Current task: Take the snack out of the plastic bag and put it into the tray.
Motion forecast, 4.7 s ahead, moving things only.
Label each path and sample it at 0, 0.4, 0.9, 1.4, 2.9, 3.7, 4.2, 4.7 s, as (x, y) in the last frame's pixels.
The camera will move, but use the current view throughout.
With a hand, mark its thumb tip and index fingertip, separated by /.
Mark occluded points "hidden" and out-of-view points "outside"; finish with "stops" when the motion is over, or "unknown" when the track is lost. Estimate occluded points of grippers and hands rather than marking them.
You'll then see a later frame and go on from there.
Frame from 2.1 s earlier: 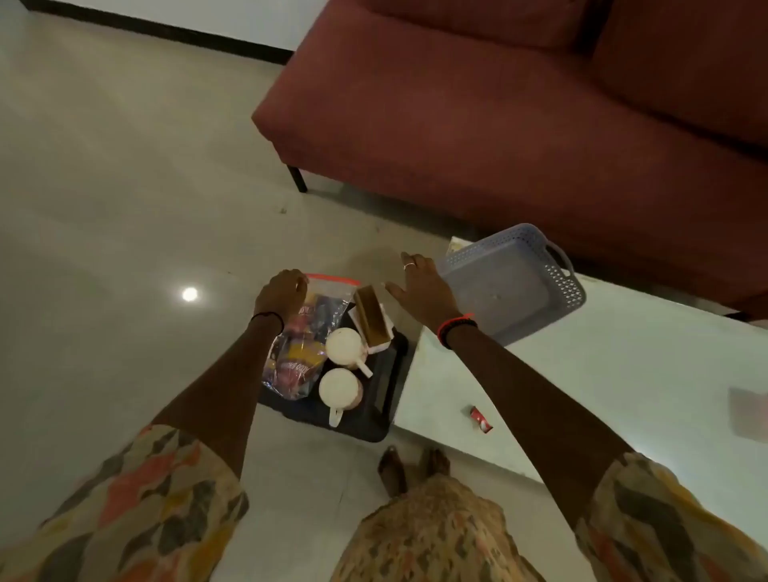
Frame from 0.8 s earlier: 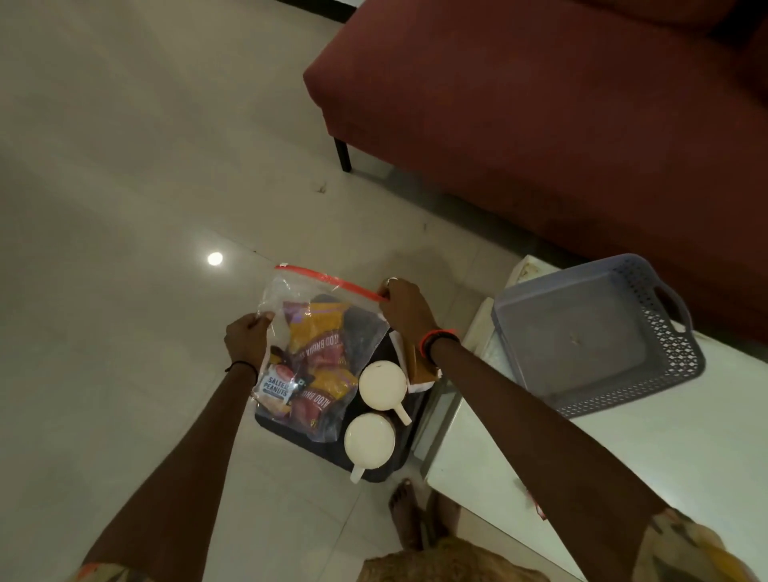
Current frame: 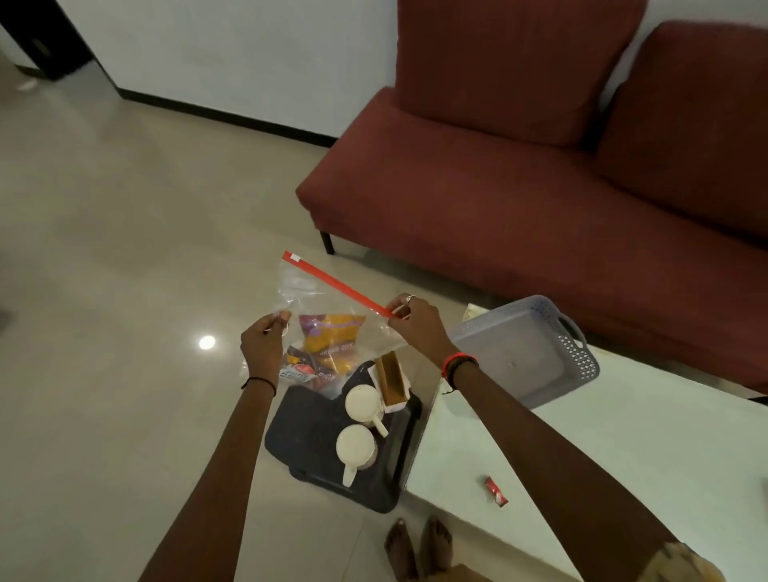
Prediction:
clear plastic bag with red zipper: (326, 326) (446, 328) (617, 389) (667, 424) (640, 437) (643, 437) (644, 442) (635, 449)
yellow and maroon snack packet: (334, 338) (455, 344) (615, 409) hidden hidden hidden hidden hidden
salted peanuts packet: (300, 368) (410, 368) (580, 428) hidden hidden hidden hidden hidden
left hand: (292, 314)/(291, 315) (413, 306)/(407, 308) (557, 370)/(548, 370) (633, 380)/(624, 372) (584, 365)/(578, 363) (601, 371)/(596, 368) (594, 369)/(587, 363) (588, 372)/(583, 365)
right hand: (392, 320)/(390, 315) (502, 312)/(500, 311) (644, 349)/(636, 341) (682, 399)/(670, 390) (719, 470)/(719, 461) (669, 420)/(654, 411) (666, 419)/(650, 415) (646, 425)/(631, 406)

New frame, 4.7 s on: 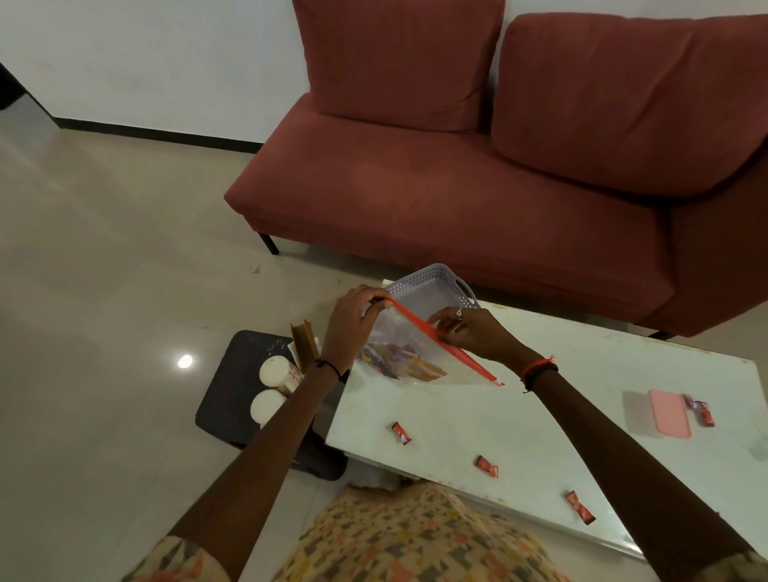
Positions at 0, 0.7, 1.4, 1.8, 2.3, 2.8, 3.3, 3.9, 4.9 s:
clear plastic bag with red zipper: (410, 348) (414, 353) (373, 360) (381, 346) (367, 294) (361, 261) (354, 270) (355, 281) (375, 297)
yellow and maroon snack packet: hidden hidden hidden (370, 349) (380, 262) (457, 285) (463, 304) stops
salted peanuts packet: hidden hidden hidden hidden hidden (347, 261) (345, 267) (347, 276) (362, 289)
yellow and maroon snack packet: hidden hidden hidden hidden (366, 302) (358, 269) (358, 279) (360, 287) (375, 302)
left hand: (382, 299)/(385, 295) (397, 342)/(386, 346) (358, 324)/(358, 338) (359, 308)/(361, 317) (348, 256)/(348, 271) (341, 231)/(344, 246) (334, 244)/(336, 256) (334, 257)/(336, 267) (355, 268)/(358, 281)
right hand: (437, 335)/(431, 324) (428, 312)/(430, 318) (380, 349)/(376, 353) (379, 345)/(380, 342) (400, 274)/(405, 261) (469, 296)/(475, 292) (477, 312)/(480, 310) (481, 306)/(478, 301) (423, 251)/(423, 258)

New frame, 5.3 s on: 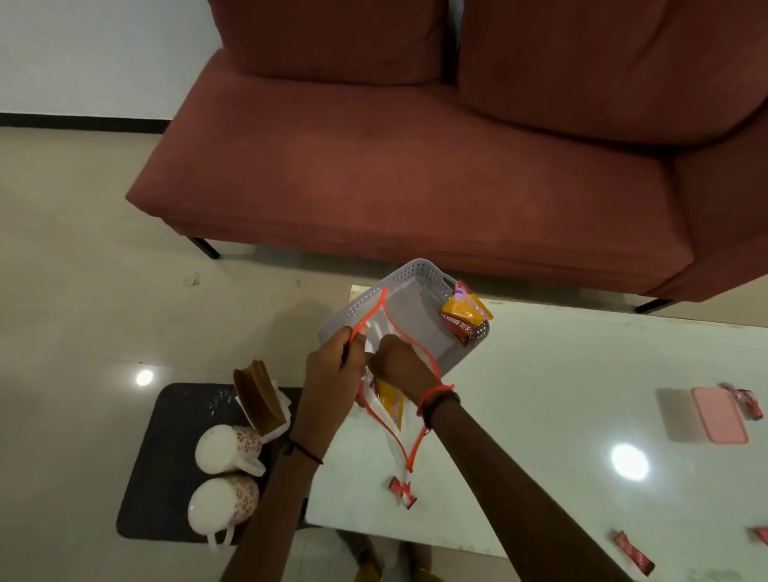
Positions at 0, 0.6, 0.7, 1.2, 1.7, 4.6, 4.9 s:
clear plastic bag with red zipper: (394, 390) (420, 413) (407, 404) (340, 340) (310, 311) (417, 380) (404, 361)
salted peanuts packet: (347, 350) (380, 360) (386, 362) (388, 290) (426, 271) (431, 278) (431, 278)
yellow and maroon snack packet: (391, 402) (363, 373) (358, 368) (337, 347) (312, 319) (409, 379) (417, 328)
left hand: (364, 334)/(366, 350) (393, 350)/(388, 352) (379, 344)/(378, 350) (298, 291)/(306, 313) (274, 267)/(284, 285) (389, 332)/(382, 340) (357, 314)/(362, 326)
right hand: (371, 353)/(371, 368) (394, 359)/(388, 369) (391, 357)/(386, 368) (419, 265)/(420, 253) (436, 257)/(443, 253) (421, 354)/(416, 353) (438, 300)/(425, 301)

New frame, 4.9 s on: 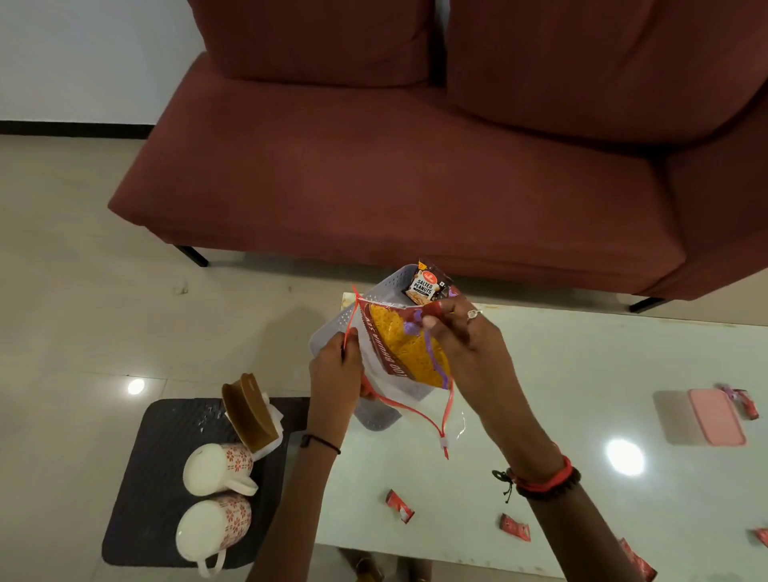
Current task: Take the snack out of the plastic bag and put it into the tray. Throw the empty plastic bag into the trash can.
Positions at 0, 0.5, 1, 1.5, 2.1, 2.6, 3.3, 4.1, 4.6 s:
clear plastic bag with red zipper: (396, 374) (371, 358) (365, 361) (368, 356) (362, 364) (372, 362) (406, 389) outside outside
yellow and maroon snack packet: (408, 343) (465, 272) (454, 324) (443, 328) stops
left hand: (346, 327)/(353, 338) (331, 308)/(339, 332) (327, 306)/(334, 330) (332, 306)/(339, 327) (326, 313)/(335, 333) (356, 332)/(378, 343) (334, 387)/(327, 378) outside/(541, 572) outside
right hand: (429, 314)/(415, 315) (499, 247)/(492, 245) (461, 301)/(459, 297) (451, 304)/(450, 296) (448, 301)/(450, 281) (366, 415)/(397, 319) (465, 400)/(454, 396) (636, 558)/(539, 527) outside

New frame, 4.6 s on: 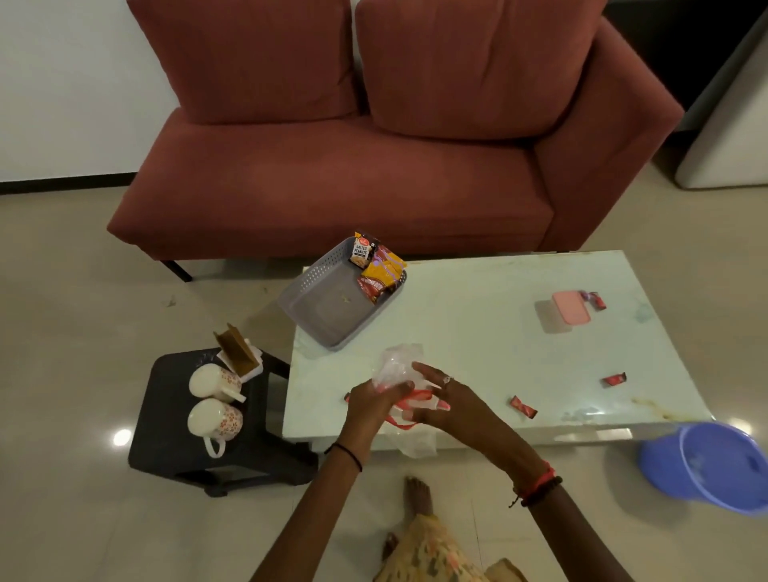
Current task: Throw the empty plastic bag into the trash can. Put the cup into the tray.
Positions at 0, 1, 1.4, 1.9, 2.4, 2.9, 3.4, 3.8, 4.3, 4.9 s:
clear plastic bag with red zipper: (406, 396) (741, 441) outside (726, 468) (712, 458) (712, 458) (712, 458) (712, 458) (712, 458) hidden
left hand: (413, 381)/(404, 380) (702, 373)/(701, 384) outside (749, 435)/(743, 442) (753, 415)/(751, 423) (736, 368)/(722, 367) (601, 347)/(578, 341) (462, 400)/(445, 397) (311, 441)/(305, 447) (226, 426)/(188, 429)
right hand: (402, 412)/(407, 366) outside outside (740, 457)/(737, 464) (766, 469)/outside (762, 407)/(757, 396) (663, 359)/(652, 347) (534, 388)/(523, 376) (396, 407)/(388, 390) (271, 373)/(272, 358)

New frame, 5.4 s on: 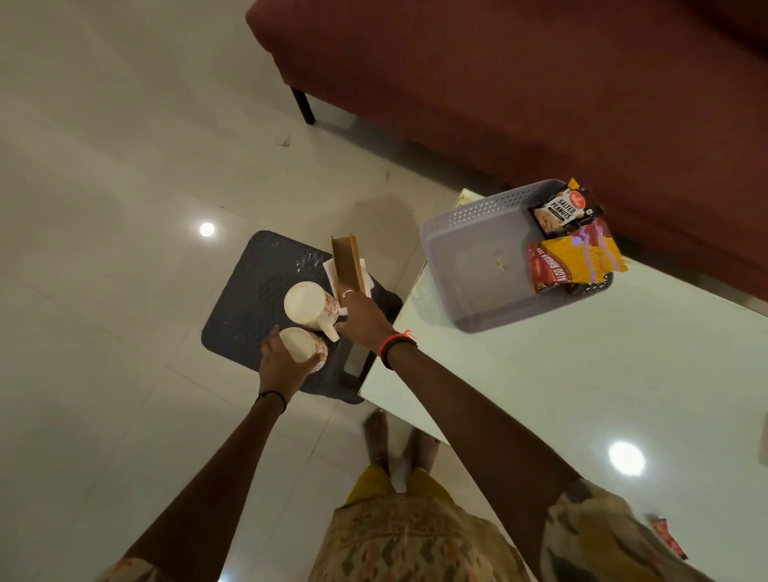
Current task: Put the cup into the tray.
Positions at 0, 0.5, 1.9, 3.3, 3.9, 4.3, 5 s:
white floral mug: (302, 348) (302, 348) (450, 247) (513, 227) stops
white floral mug: (311, 306) (306, 305) (520, 271) (528, 262) (527, 261) (529, 258) (521, 257)
left hand: (324, 359)/(277, 328) (325, 361)/(281, 333) (467, 274)/(446, 215) (506, 249)/(522, 207) (500, 245)/(520, 196) (464, 206)/(463, 185) (318, 265)/(358, 244)
right hand: (335, 326)/(340, 295) (310, 327)/(298, 281) (496, 275)/(549, 259) (502, 268)/(543, 260) (503, 273)/(542, 262) (504, 265)/(553, 252) (332, 285)/(365, 263)

